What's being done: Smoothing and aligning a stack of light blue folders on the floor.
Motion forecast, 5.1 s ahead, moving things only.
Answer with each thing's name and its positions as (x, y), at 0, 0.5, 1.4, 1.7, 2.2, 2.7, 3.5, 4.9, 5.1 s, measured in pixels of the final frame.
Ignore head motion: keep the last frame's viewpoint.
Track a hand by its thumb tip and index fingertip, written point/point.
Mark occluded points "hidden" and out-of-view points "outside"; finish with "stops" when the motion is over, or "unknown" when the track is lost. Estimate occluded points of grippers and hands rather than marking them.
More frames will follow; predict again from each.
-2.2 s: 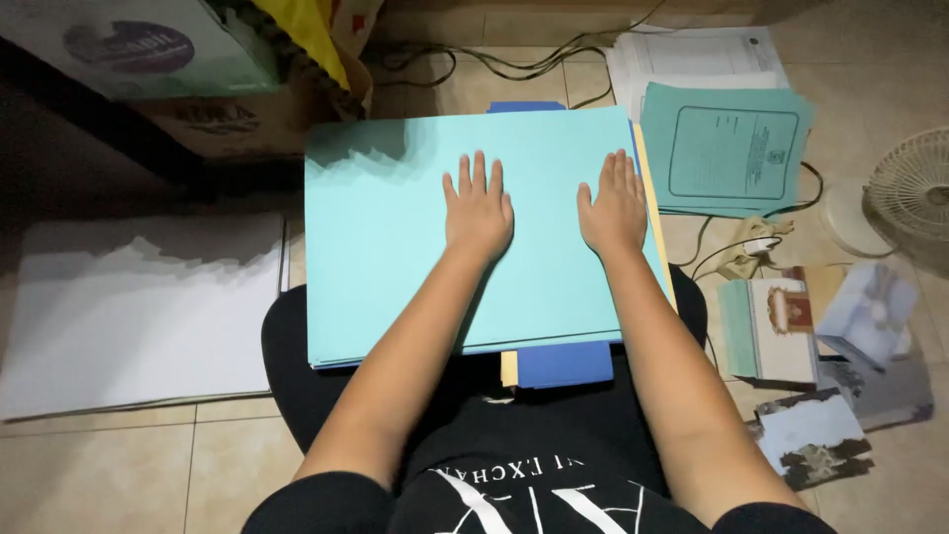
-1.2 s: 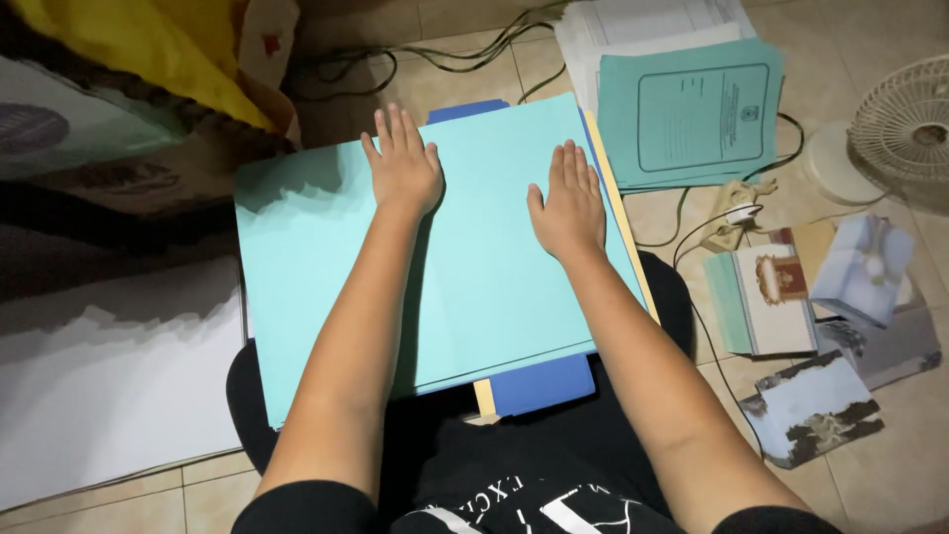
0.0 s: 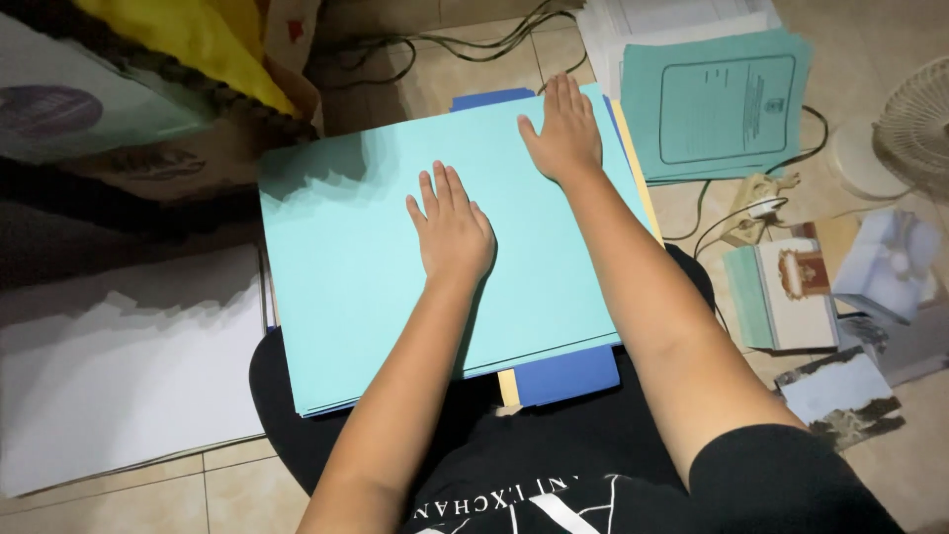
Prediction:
light blue printed folder: (715, 107) (715, 107) (718, 104) (719, 102) (734, 64) (549, 242) (534, 241) stops
left hand: (472, 205)/(448, 171) (465, 197)/(441, 165) (465, 197)/(439, 165) (466, 193)/(440, 161) (464, 199)/(439, 164) (457, 243)/(465, 218) (467, 275)/(454, 238) (475, 276)/(459, 235) (475, 275)/(460, 235)
right hand: (523, 114)/(552, 77) (563, 243)/(589, 201) (645, 173)/(665, 163) (646, 174)/(664, 161) (785, 105)/(776, 102) (662, 307)/(637, 317) (622, 277)/(634, 219) stops

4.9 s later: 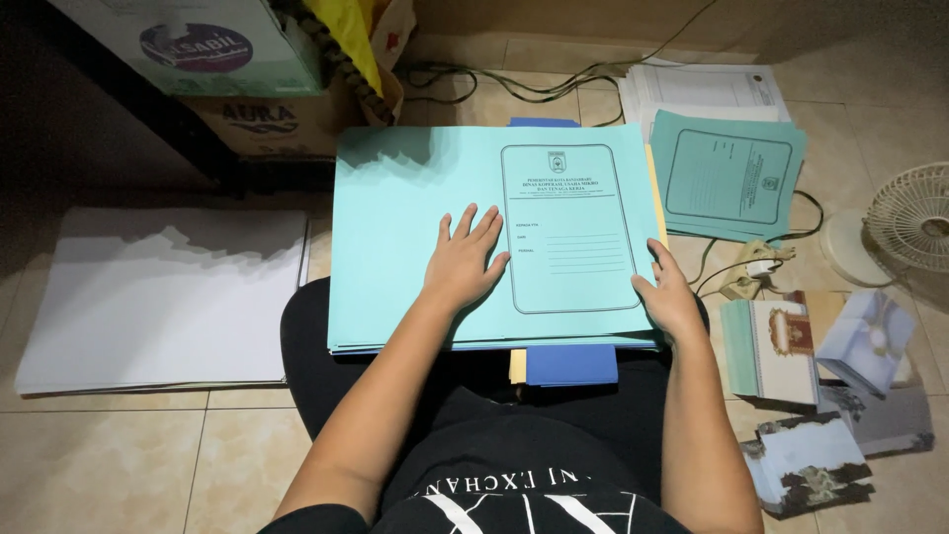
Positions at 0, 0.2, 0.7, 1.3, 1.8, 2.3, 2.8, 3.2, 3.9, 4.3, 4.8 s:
light blue printed folder: (566, 228) (568, 228) (565, 229) (568, 222) (531, 210) (499, 237) stops
left hand: (509, 253)/(500, 220) (509, 253)/(500, 220) (509, 253)/(500, 219) (506, 250)/(500, 220) (471, 244)/(479, 218) (476, 220)/(462, 179) (484, 217)/(484, 191) (480, 207)/(475, 182) stops
right hand: (636, 282)/(654, 242) (636, 278)/(649, 238) (627, 273)/(645, 239) (660, 235)/(630, 219) (509, 289)/(512, 248) (496, 293)/(493, 255) (494, 233)/(490, 198) (481, 184)/(490, 152) (482, 200)/(492, 165) (473, 165)/(487, 132) (491, 248)/(493, 205)

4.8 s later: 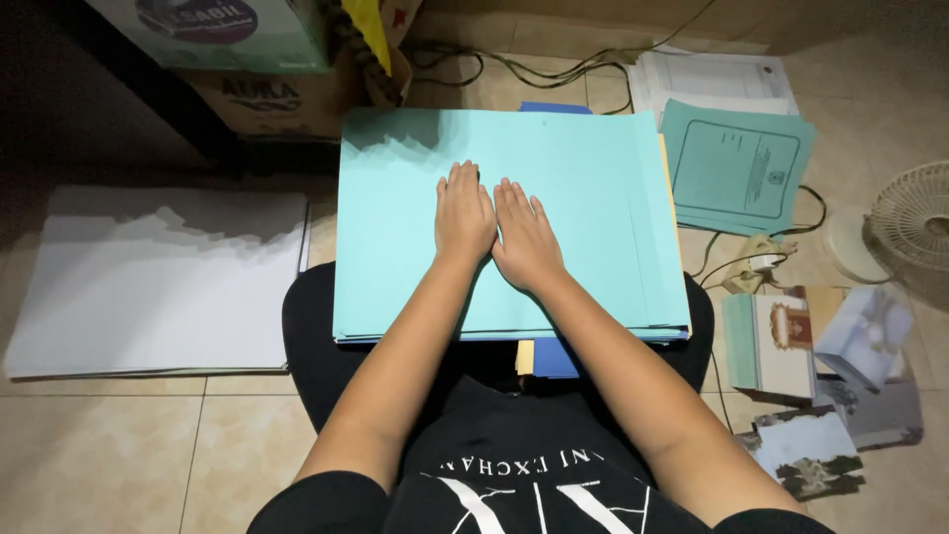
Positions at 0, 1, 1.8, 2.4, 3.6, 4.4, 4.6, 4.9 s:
left hand: (480, 188)/(477, 169) (473, 182)/(470, 164) (510, 202)/(503, 173) (501, 192)/(492, 165) (471, 180)/(467, 157) (474, 182)/(472, 165) (476, 183)/(477, 169) (486, 194)/(483, 175)
right hand: (495, 234)/(497, 190) (490, 209)/(504, 176) (587, 155)/(614, 128) (612, 239)/(630, 207) (493, 210)/(493, 168) (486, 134)/(511, 108) (576, 128)/(611, 108) (602, 184)/(628, 160)

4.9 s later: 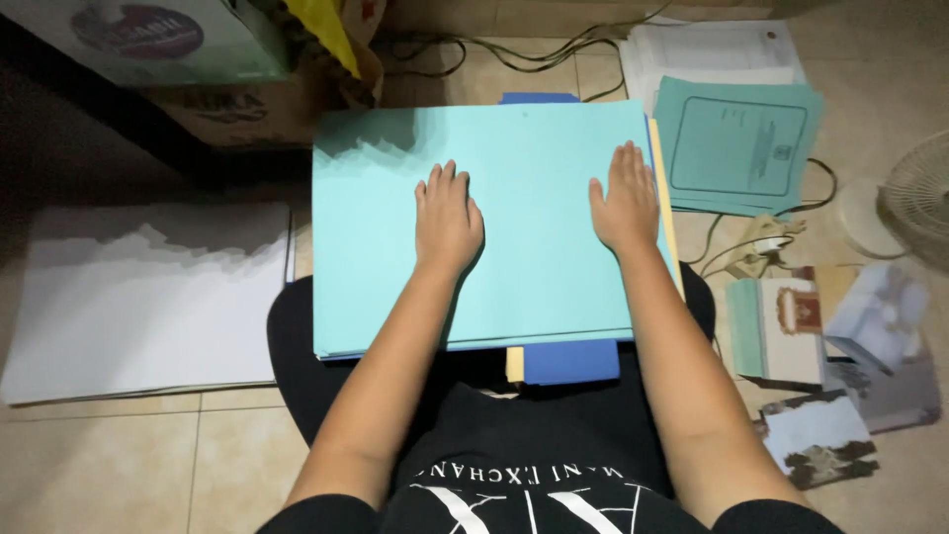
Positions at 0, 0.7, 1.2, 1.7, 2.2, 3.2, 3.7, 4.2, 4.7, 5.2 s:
light blue printed folder: (735, 147) (735, 147) (735, 147) (735, 147) (735, 147) (732, 148) (765, 94) (587, 228) (580, 229) (577, 225)
left hand: (469, 199)/(466, 178) (496, 140)/(481, 112) (566, 221)/(561, 185) (529, 165)/(511, 131) (524, 167)/(504, 134) (524, 161)/(505, 132) (518, 164)/(502, 131) (481, 186)/(497, 172) (489, 249)/(485, 223) (508, 267)/(495, 222)
right hand: (592, 181)/(619, 152) (594, 178)/(620, 150) (593, 173)/(615, 145) (589, 252)/(602, 213) (690, 200)/(688, 195) (656, 201)/(663, 192) (779, 126)/(775, 118) (682, 300)/(679, 305) (674, 299)/(685, 261) (664, 308)/(676, 265)

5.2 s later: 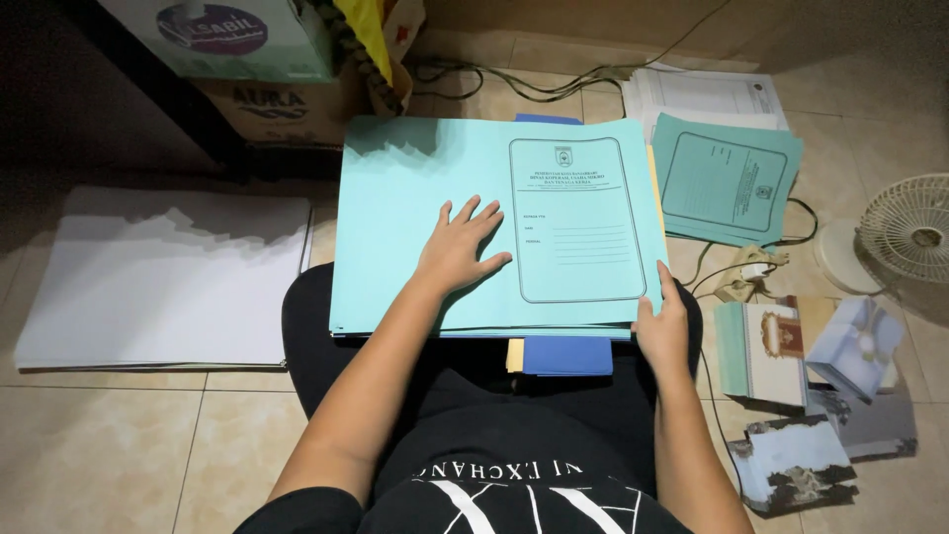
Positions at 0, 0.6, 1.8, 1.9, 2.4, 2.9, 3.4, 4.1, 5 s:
light blue printed folder: (574, 220) (567, 219) (565, 220) (565, 220) (565, 219) (565, 194) (496, 221) (494, 221) (502, 227)
right hand: (649, 301)/(662, 263) (640, 301)/(654, 265) (626, 293)/(647, 267) (624, 295)/(643, 267) (678, 278)/(656, 238) (520, 273)/(523, 242) (482, 294)/(490, 246) (488, 258)/(490, 221) (485, 249)/(493, 213)

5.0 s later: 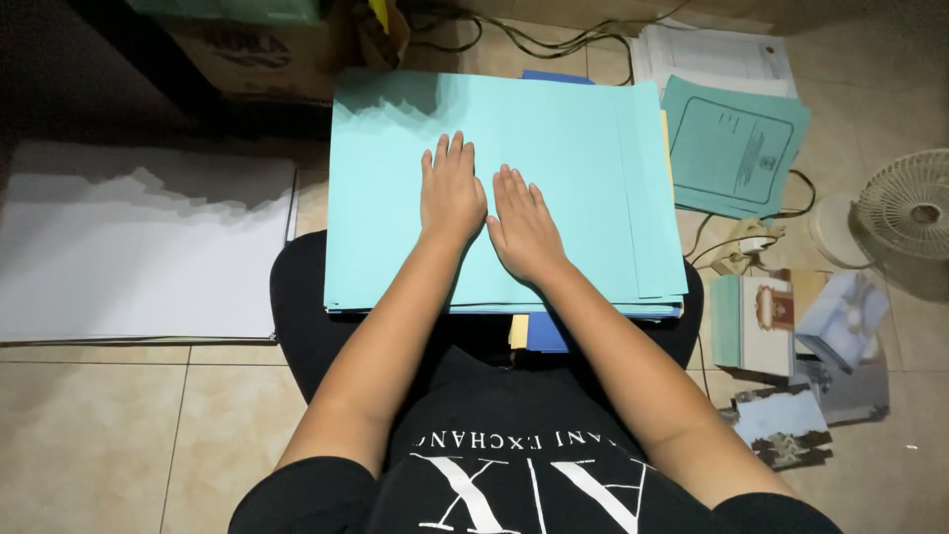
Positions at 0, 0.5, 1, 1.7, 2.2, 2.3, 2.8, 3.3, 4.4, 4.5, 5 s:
left hand: (469, 175)/(469, 147) (470, 176)/(468, 149) (469, 174)/(467, 155) (491, 175)/(479, 144) (498, 173)/(481, 145) (497, 173)/(482, 145) (509, 177)/(496, 146) (514, 181)/(502, 146) (504, 175)/(495, 142) (501, 171)/(495, 140) (480, 154)/(473, 131)
right hand: (488, 217)/(496, 178) (472, 107)/(487, 78) (532, 158)/(557, 131) (552, 223)/(567, 190) (590, 212)/(626, 189) (603, 205)/(638, 181) (593, 210)/(622, 179) (604, 248)/(629, 214) (596, 176)/(621, 148) (578, 204)/(607, 169) (476, 156)/(481, 116)

